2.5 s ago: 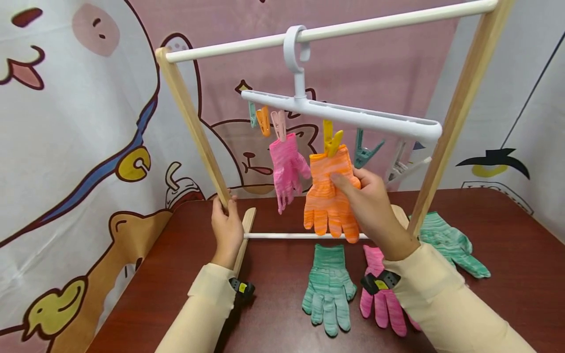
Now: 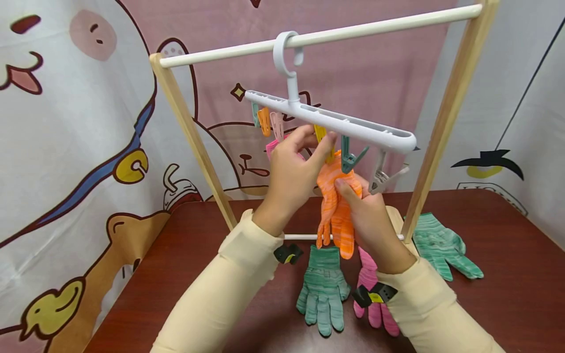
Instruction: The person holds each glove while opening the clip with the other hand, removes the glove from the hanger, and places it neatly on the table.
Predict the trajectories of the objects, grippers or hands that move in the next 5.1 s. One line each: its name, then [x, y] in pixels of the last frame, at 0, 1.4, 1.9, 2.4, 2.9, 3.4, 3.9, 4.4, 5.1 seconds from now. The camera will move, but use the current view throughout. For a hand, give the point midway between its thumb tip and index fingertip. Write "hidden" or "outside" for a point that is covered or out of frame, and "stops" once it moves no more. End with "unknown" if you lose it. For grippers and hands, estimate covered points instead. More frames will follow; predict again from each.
orange knit glove: [337, 204] [335, 207] [331, 205] [330, 207] [326, 210] [323, 213] [313, 226] [298, 233] [275, 252]
left hand: [338, 134] [336, 137] [282, 155] [222, 171] [225, 188] [235, 196] stops
right hand: [340, 176] [338, 183] [337, 184] [335, 186] [331, 190] [327, 197] [317, 210] [305, 220] [286, 241]

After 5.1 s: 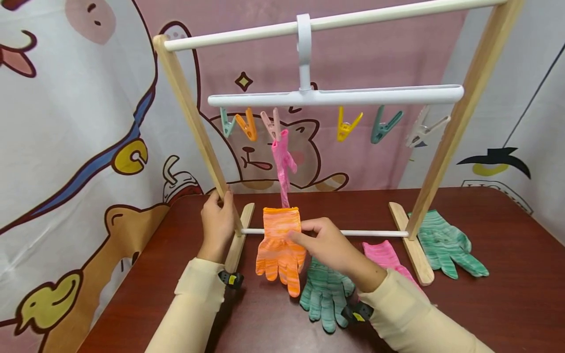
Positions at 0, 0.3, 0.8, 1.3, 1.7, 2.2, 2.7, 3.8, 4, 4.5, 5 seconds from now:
orange knit glove: [282, 248] [275, 257] [274, 264] [273, 272] [271, 280] [271, 282] [266, 288] stops
pink knit glove: [283, 165] [283, 165] [283, 165] [283, 165] [283, 165] [283, 165] [283, 165] [283, 165] [283, 165] [283, 165] [277, 178]
right hand: [291, 237] [286, 246] [284, 253] [287, 259] [292, 266] [291, 260] [292, 254] [306, 224] [307, 209] [291, 173] [288, 178]

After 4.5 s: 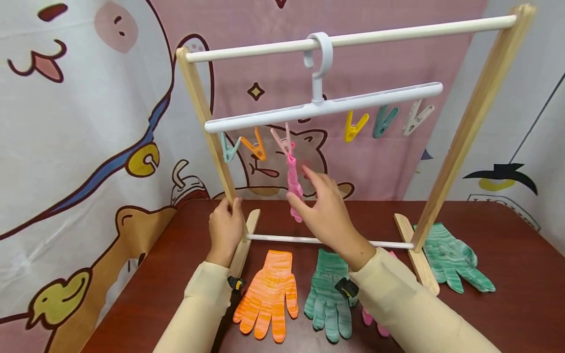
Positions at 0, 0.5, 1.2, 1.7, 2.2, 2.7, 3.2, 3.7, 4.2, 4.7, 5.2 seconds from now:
pink knit glove: [294, 182] [293, 184] [301, 194] [314, 195] [313, 193] [317, 192] [321, 191] [320, 192] [318, 193] [314, 194] [315, 196]
pale pink clip: [283, 140] [283, 140] [283, 140] [283, 140] [283, 140] [283, 140] [307, 144] stops
left hand: [245, 201] [245, 201] [246, 201] [245, 197] [258, 185] [305, 173] [296, 139] [297, 132] stops
right hand: [301, 180] [297, 185] [309, 196] [317, 198] [320, 198] [320, 197] [324, 196] [324, 197] [322, 197] [319, 198] [318, 201]

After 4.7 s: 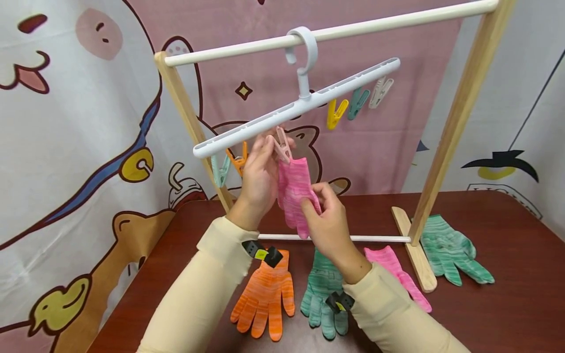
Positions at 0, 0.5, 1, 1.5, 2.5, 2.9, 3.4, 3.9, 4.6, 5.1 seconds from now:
pink knit glove: [296, 194] [297, 197] [296, 197] [296, 195] [297, 196] [299, 194] [319, 196] [346, 207] [385, 213] [414, 210]
pale pink clip: [282, 145] [282, 145] [279, 143] [267, 137] stops
left hand: [284, 130] [282, 132] [278, 130] [266, 155] [220, 185] [235, 190] [236, 191] stops
right hand: [309, 196] [308, 199] [308, 201] [310, 201] [309, 202] [313, 199] [336, 197] [363, 208] [401, 213] [434, 209]

